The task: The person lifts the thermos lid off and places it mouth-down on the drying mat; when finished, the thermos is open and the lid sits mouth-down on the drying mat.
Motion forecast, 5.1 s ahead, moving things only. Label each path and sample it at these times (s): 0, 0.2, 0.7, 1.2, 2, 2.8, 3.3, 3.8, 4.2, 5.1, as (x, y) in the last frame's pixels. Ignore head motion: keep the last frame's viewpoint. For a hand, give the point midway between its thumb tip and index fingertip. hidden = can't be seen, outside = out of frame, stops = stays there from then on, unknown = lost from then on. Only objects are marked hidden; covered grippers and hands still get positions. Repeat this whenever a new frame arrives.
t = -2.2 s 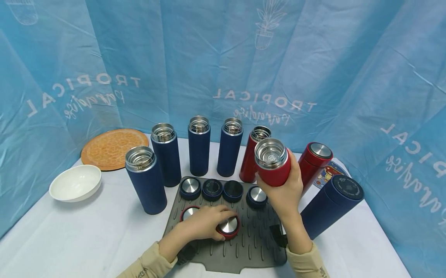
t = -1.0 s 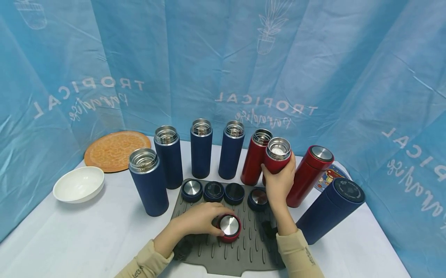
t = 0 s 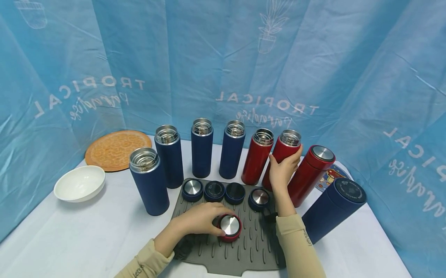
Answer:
red thermos: (307, 179) (307, 179) (307, 179) (307, 179) (307, 179) (308, 176) (307, 171) (297, 168) (267, 173) (263, 193)
red lid with steel top: (321, 156) (321, 156) (321, 156) (321, 156) (321, 156) (321, 156) (317, 151) (302, 147) (256, 159) (220, 189)
left hand: (227, 224) (227, 224) (226, 224) (227, 225) (226, 225) (226, 226) (226, 226) (226, 226) (225, 226) (217, 189)
right hand: (281, 148) (281, 148) (283, 150) (283, 149) (305, 155) (307, 166) (304, 161) (292, 155) (262, 164) (232, 190)

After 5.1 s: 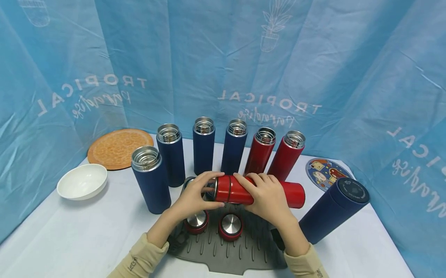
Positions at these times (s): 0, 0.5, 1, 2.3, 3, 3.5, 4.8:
right hand: (234, 190) (230, 192) (230, 192) (230, 194) (227, 195) (226, 195) (229, 193)

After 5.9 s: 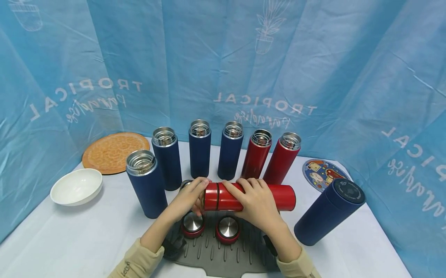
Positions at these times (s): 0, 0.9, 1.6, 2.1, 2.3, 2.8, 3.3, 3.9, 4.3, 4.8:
red thermos: (256, 197) (260, 195) (261, 195) (261, 194) (260, 195) (261, 194) (261, 189) (291, 169) (302, 175) (303, 182)
red lid with steel top: (211, 196) (215, 193) (215, 192) (215, 192) (213, 193) (215, 193) (202, 182) (204, 185) (207, 186) (219, 199)
left hand: (208, 181) (210, 184) (211, 187) (210, 186) (209, 182) (212, 193) (202, 178) (204, 180) (206, 182) (218, 195)
right hand: (223, 196) (226, 194) (227, 193) (228, 193) (226, 194) (228, 192) (235, 182) (285, 161) (299, 165) (304, 170)

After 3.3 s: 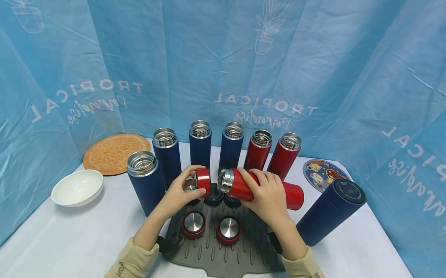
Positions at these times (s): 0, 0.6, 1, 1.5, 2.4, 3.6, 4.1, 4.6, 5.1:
red thermos: (261, 189) (291, 169) (303, 175) (303, 182) stops
red lid with steel top: (202, 182) (205, 185) (207, 187) (219, 199) (236, 223) (257, 232) (255, 236) stops
left hand: (202, 179) (205, 181) (206, 183) (219, 196) (236, 220) (255, 231) (253, 236) (253, 233) (238, 224)
right hand: (236, 182) (285, 161) (299, 166) (305, 171) (304, 168) (293, 169) (305, 170) (322, 167) (332, 180)

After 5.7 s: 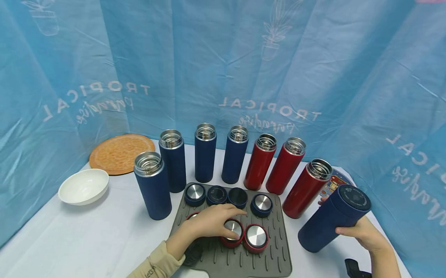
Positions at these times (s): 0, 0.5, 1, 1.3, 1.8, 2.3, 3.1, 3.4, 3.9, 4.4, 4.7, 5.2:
navy blue thermos: (329, 222) (329, 222) (325, 223) (287, 219) (277, 221) (268, 219) (264, 214) (264, 213) (270, 212) (272, 215) (270, 214) (271, 210)
navy lid with black top: (352, 201) (352, 200) (320, 197) (262, 210) (236, 208) (230, 202) (227, 199) (225, 199) (229, 195) (229, 205) (228, 203) (227, 200)
left hand: (239, 224) (238, 224) (237, 219) (238, 210) (234, 205) (229, 199) (227, 192) (226, 191) (228, 196) (226, 204) (225, 202) (225, 195)
right hand: (324, 206) (316, 215) (308, 215) (278, 218) (254, 217) (245, 214) (242, 210) (242, 210) (246, 207) stops

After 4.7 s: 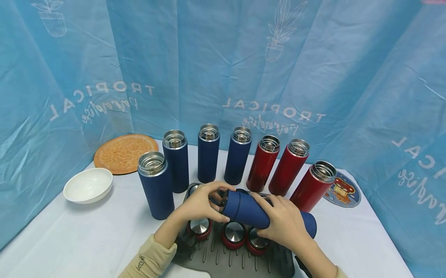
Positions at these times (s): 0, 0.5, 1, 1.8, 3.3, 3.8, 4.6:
navy lid with black top: (231, 204) (230, 201) (232, 201) (228, 201) (227, 202) (228, 201) (222, 200)
left hand: (228, 203) (228, 196) (229, 200) (226, 191) (229, 201) (228, 198) (222, 188)

